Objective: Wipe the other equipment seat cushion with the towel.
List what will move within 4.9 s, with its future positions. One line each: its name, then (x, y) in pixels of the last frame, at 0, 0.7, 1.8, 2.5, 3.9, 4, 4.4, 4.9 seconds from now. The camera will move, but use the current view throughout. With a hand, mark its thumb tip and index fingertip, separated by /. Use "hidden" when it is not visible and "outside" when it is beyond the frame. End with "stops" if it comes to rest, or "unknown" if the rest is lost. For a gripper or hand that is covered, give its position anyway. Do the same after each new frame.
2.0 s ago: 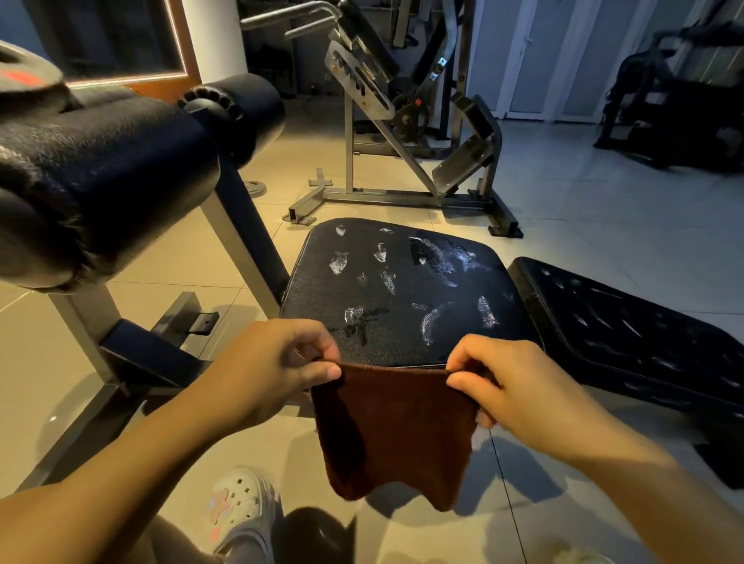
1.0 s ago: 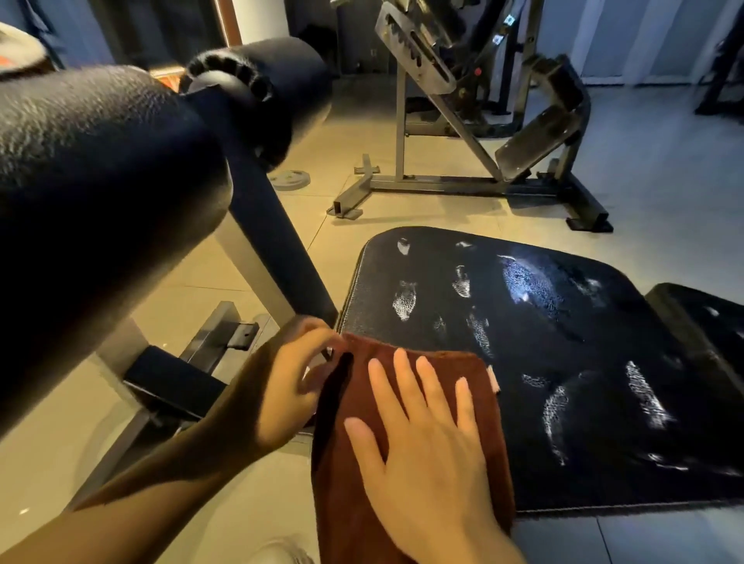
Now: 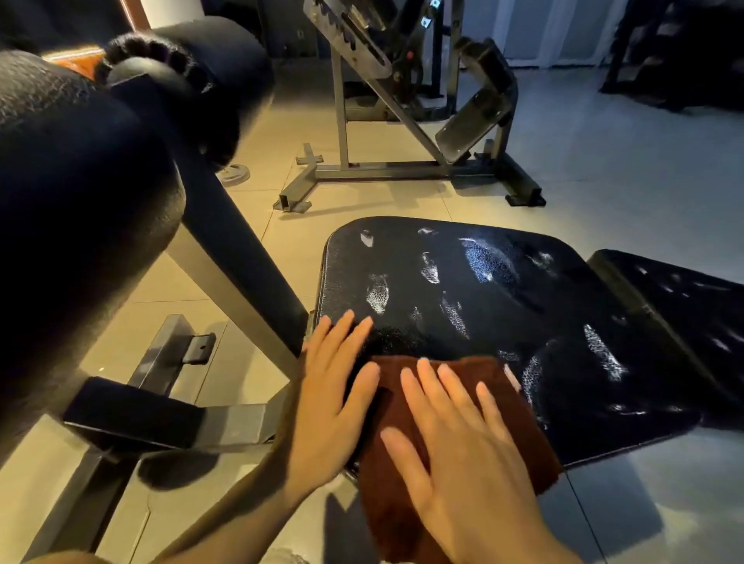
brown towel: (448, 456) (434, 460) (391, 441) (404, 435) (424, 447) (426, 442) (581, 414) (586, 420)
left hand: (378, 367)/(379, 318) (354, 357)/(361, 314) (312, 337)/(322, 319) (316, 323)/(332, 298) (371, 357)/(380, 318) (371, 357)/(377, 317) (419, 380)/(416, 354) (407, 369)/(408, 347)
right hand: (388, 412)/(397, 375) (379, 403)/(390, 339) (318, 355)/(328, 302) (311, 424)/(342, 379) (372, 391)/(400, 353) (365, 392)/(387, 359) (570, 342)/(605, 322) (582, 356)/(628, 338)

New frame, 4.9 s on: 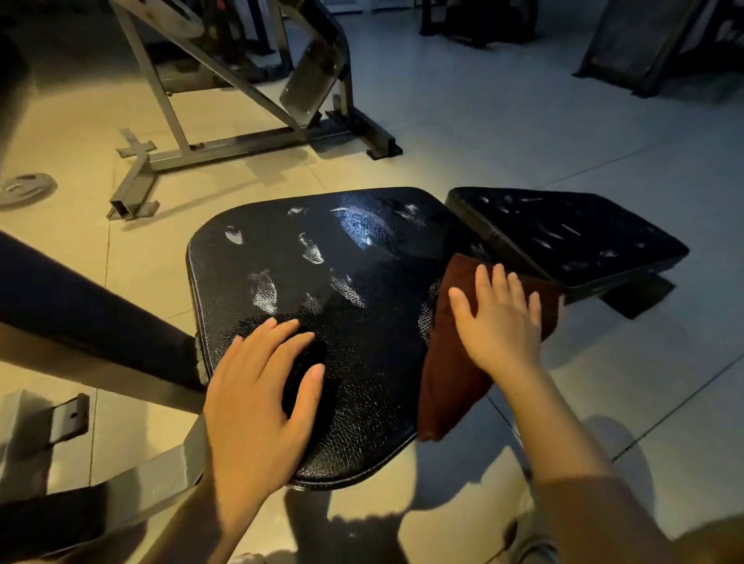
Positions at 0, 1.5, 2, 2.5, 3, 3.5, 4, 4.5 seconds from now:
brown towel: (474, 340) (344, 506) (405, 428) (335, 536) (384, 515) (429, 473) (464, 411) (452, 436)
left hand: (315, 362)/(311, 338) (327, 399)/(349, 366) (334, 402)/(356, 369) (333, 417)/(361, 380) (329, 437)/(356, 394) (329, 438)/(354, 396) (332, 448)/(347, 397) (332, 440)/(346, 395)
right hand: (459, 289)/(487, 262) (327, 474)/(414, 468) (443, 374)/(497, 366) (287, 502)/(357, 482) (362, 474)/(401, 436) (435, 428)/(455, 394) (478, 397)/(485, 364) (456, 406)/(465, 377)

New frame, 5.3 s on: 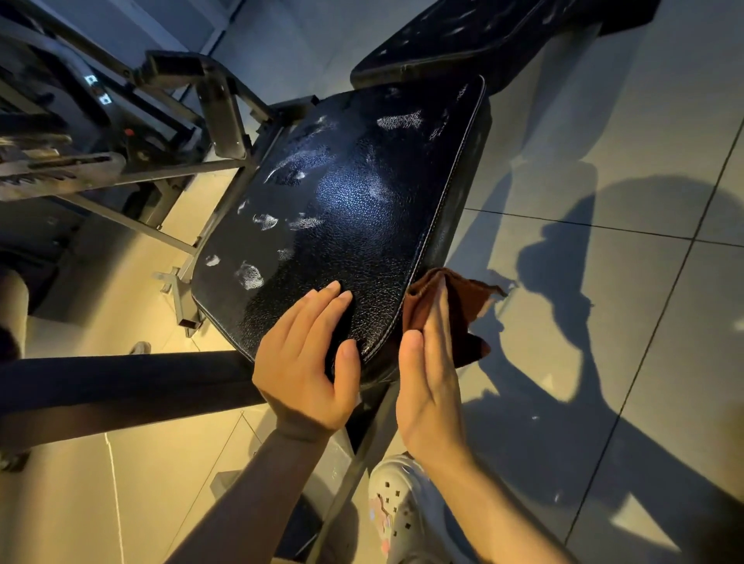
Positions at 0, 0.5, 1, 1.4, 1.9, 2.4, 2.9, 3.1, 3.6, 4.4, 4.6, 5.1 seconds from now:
brown towel: (451, 316) (455, 293) (486, 209) (498, 199) (471, 248) (484, 213) (501, 162) (483, 225) (498, 173) (438, 321) (453, 321) (368, 485)
left hand: (343, 324)/(344, 292) (341, 326)/(343, 292) (340, 325)/(342, 295) (340, 324)/(340, 296) (338, 323)/(342, 294) (339, 323)/(342, 295) (338, 324)/(344, 293) (339, 323)/(342, 295) (333, 324)/(342, 293) (334, 323)/(344, 288) (337, 373)/(338, 333) (336, 459)/(335, 447)
right hand: (412, 326)/(431, 277) (398, 307)/(430, 258) (445, 200)/(457, 180) (460, 143)/(480, 137) (444, 200)/(456, 175) (432, 212)/(455, 186) (437, 136)/(476, 128) (410, 237)/(454, 201) (434, 146)/(478, 138) (381, 329)/(434, 262) (378, 330)/(424, 271) (369, 444)/(372, 400)

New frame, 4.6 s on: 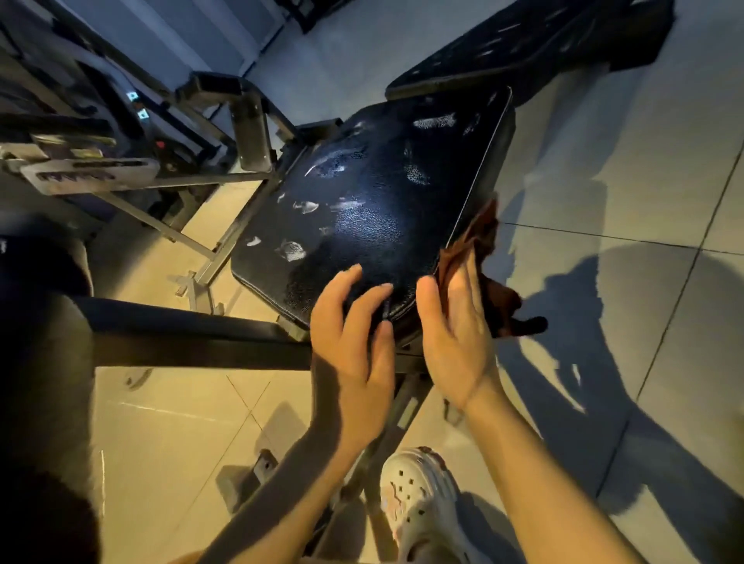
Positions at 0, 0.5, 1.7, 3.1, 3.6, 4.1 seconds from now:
brown towel: (486, 279) (403, 426) (371, 456) (408, 316) (454, 274) (431, 296)
left hand: (382, 318)/(382, 287) (374, 401)/(375, 387) (320, 403)/(320, 388) (314, 295)/(309, 278) (315, 295)/(318, 258) (318, 296)/(314, 262)
right hand: (423, 278)/(457, 243) (406, 386)/(409, 350) (459, 379)/(439, 373) (405, 284)/(450, 255) (477, 207)/(517, 186) (408, 273)/(455, 246)

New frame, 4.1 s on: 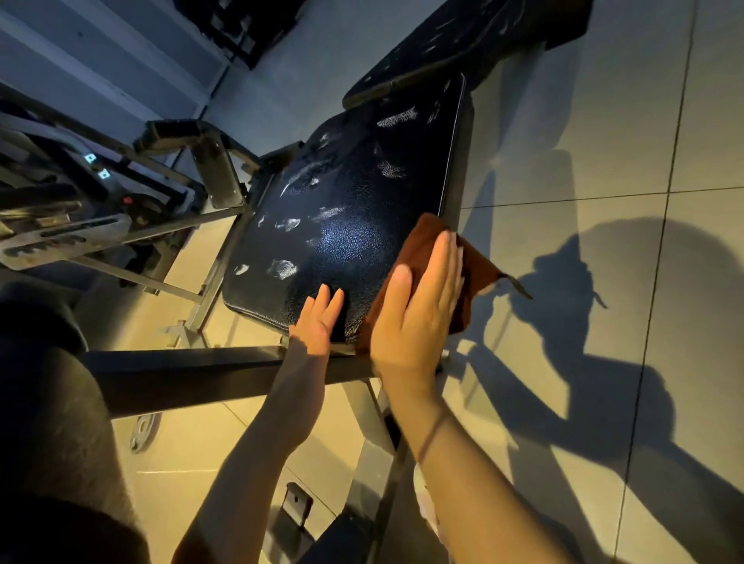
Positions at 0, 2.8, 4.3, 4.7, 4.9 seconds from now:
brown towel: (430, 279) (470, 136) (489, 120) (487, 194) (485, 132)
left hand: (316, 308)/(306, 277) (386, 249)/(383, 236) stops
right hand: (403, 260)/(443, 227) (454, 120)/(467, 117) (455, 90)/(469, 84) (455, 176)/(459, 170) (460, 105)/(472, 104)

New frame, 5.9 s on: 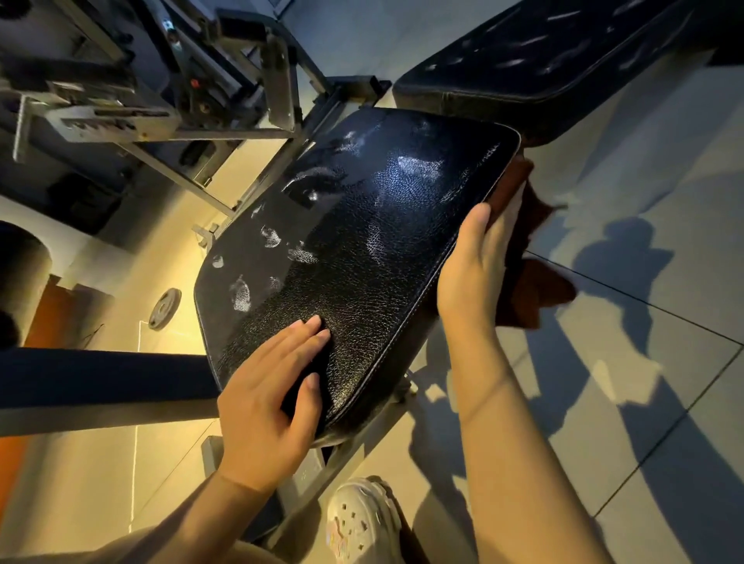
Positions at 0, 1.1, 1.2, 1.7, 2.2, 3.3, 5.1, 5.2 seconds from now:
brown towel: (523, 250) (396, 514) (365, 533) outside outside outside (282, 423) (311, 392)
left hand: (312, 363)/(329, 331) outside outside outside outside (246, 542)/outside unknown
right hand: (482, 209)/(510, 189) (368, 467)/(383, 416) (304, 490)/(350, 405) unknown

